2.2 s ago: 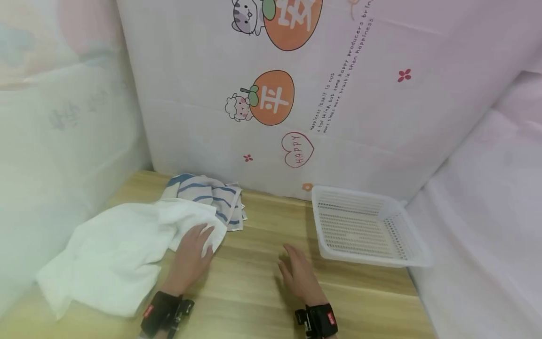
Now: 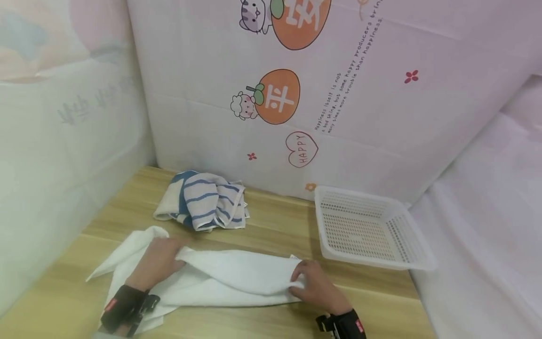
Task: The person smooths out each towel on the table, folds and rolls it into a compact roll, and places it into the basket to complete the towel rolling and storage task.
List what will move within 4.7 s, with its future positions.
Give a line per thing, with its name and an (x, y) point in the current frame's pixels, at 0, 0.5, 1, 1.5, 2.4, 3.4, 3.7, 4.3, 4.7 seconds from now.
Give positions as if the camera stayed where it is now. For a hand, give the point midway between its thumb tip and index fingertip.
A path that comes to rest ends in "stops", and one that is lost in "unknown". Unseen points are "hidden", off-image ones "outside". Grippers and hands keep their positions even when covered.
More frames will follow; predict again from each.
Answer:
white towel: (203, 280) (200, 279) (205, 272) (215, 242) (213, 263) (212, 272) (205, 269) (197, 241) (200, 246)
left hand: (190, 254) (173, 256) (154, 238) (135, 182) (117, 293) (133, 216) (121, 187) (106, 164) (137, 197)
right hand: (296, 283) (282, 265) (300, 252) (319, 214) (308, 289) (295, 222) (300, 224) (310, 205) (291, 219)

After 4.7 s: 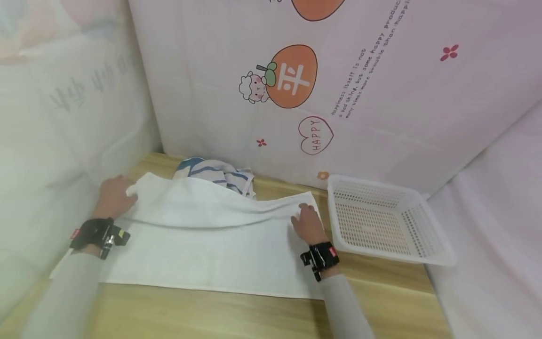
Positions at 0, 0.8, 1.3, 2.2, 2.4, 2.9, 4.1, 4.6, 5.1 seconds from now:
white towel: (207, 240) (208, 249) (208, 250) (215, 251) (213, 250) (214, 247) (210, 247) stops
left hand: (140, 188) (149, 204) (163, 178) (161, 183) (160, 185) (145, 172) (96, 226) (94, 256) (105, 249)
right hand: (303, 212) (307, 269) (296, 212) (303, 211) (304, 215) (319, 202) (330, 260) (321, 288) (317, 306)

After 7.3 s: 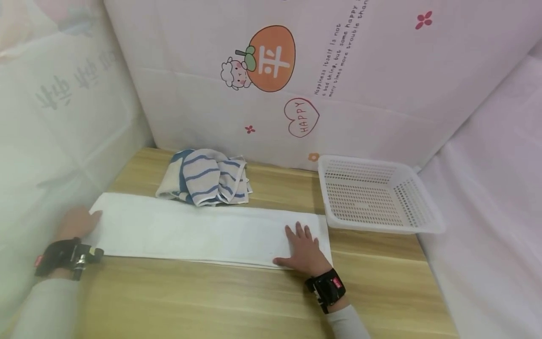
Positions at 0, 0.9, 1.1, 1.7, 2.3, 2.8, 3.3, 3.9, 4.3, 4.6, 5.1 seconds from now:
white towel: (206, 233) (222, 230) (240, 231) (257, 231) (263, 216) (269, 235) (274, 239) (275, 241) (274, 240) (267, 236) (271, 232)
right hand: (286, 243) (264, 194) (260, 193) (274, 211) (299, 190) (324, 223) (334, 236) (334, 238) (302, 252) (300, 235) (287, 233)

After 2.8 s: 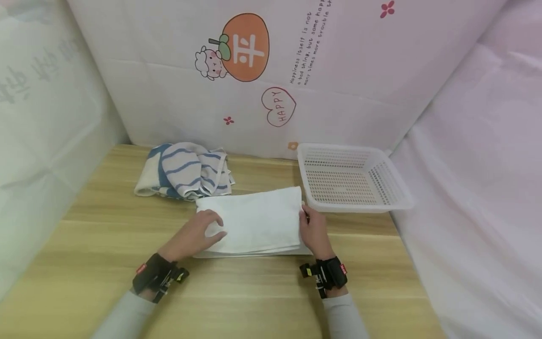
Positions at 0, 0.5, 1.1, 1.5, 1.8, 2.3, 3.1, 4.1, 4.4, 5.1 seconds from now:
white towel: (252, 223) (258, 227) (259, 229) (257, 228) (251, 225) (254, 221) (259, 206) stops
left hand: (228, 233) (225, 230) (227, 220) (226, 218) (216, 224) (227, 241) (254, 248) (253, 241) stops
right hand: (305, 209) (315, 221) (315, 222) (285, 237) (282, 222) (270, 220) (268, 219) (271, 238) (269, 247) (271, 238)

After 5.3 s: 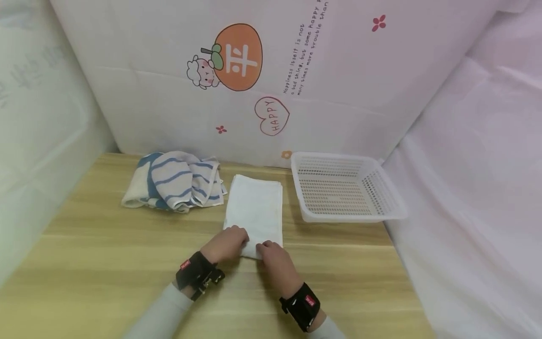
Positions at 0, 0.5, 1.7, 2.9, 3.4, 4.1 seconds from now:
white towel: (254, 216) (254, 213) (254, 215) (253, 224) (254, 228) (251, 235)
left hand: (250, 245) (250, 243) (256, 230) (253, 236) (255, 229) (253, 228)
right hand: (267, 253) (265, 241) (269, 239) (260, 232) (260, 235) (259, 226)

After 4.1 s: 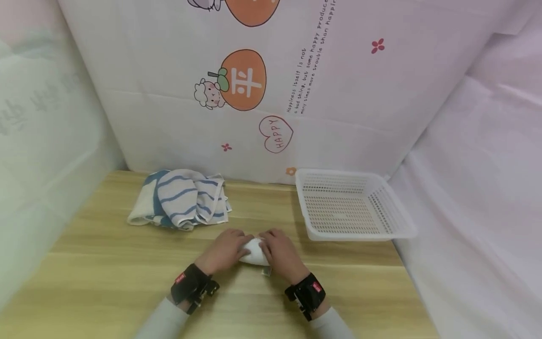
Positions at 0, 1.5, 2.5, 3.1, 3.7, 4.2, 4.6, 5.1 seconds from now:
white towel: (255, 251) (337, 231) (320, 194) (315, 199) (309, 200) stops
blue-striped patterned towel: (192, 199) (192, 199) (192, 199) (192, 199) (191, 196) (207, 201) (228, 239) (241, 221)
left hand: (257, 244) (303, 223) (321, 233) (292, 213) (185, 211) (207, 179) (231, 200) (205, 210)
right hand: (263, 243) (332, 244) (324, 206) (323, 191) (278, 205) (234, 210) (232, 215) (273, 203)

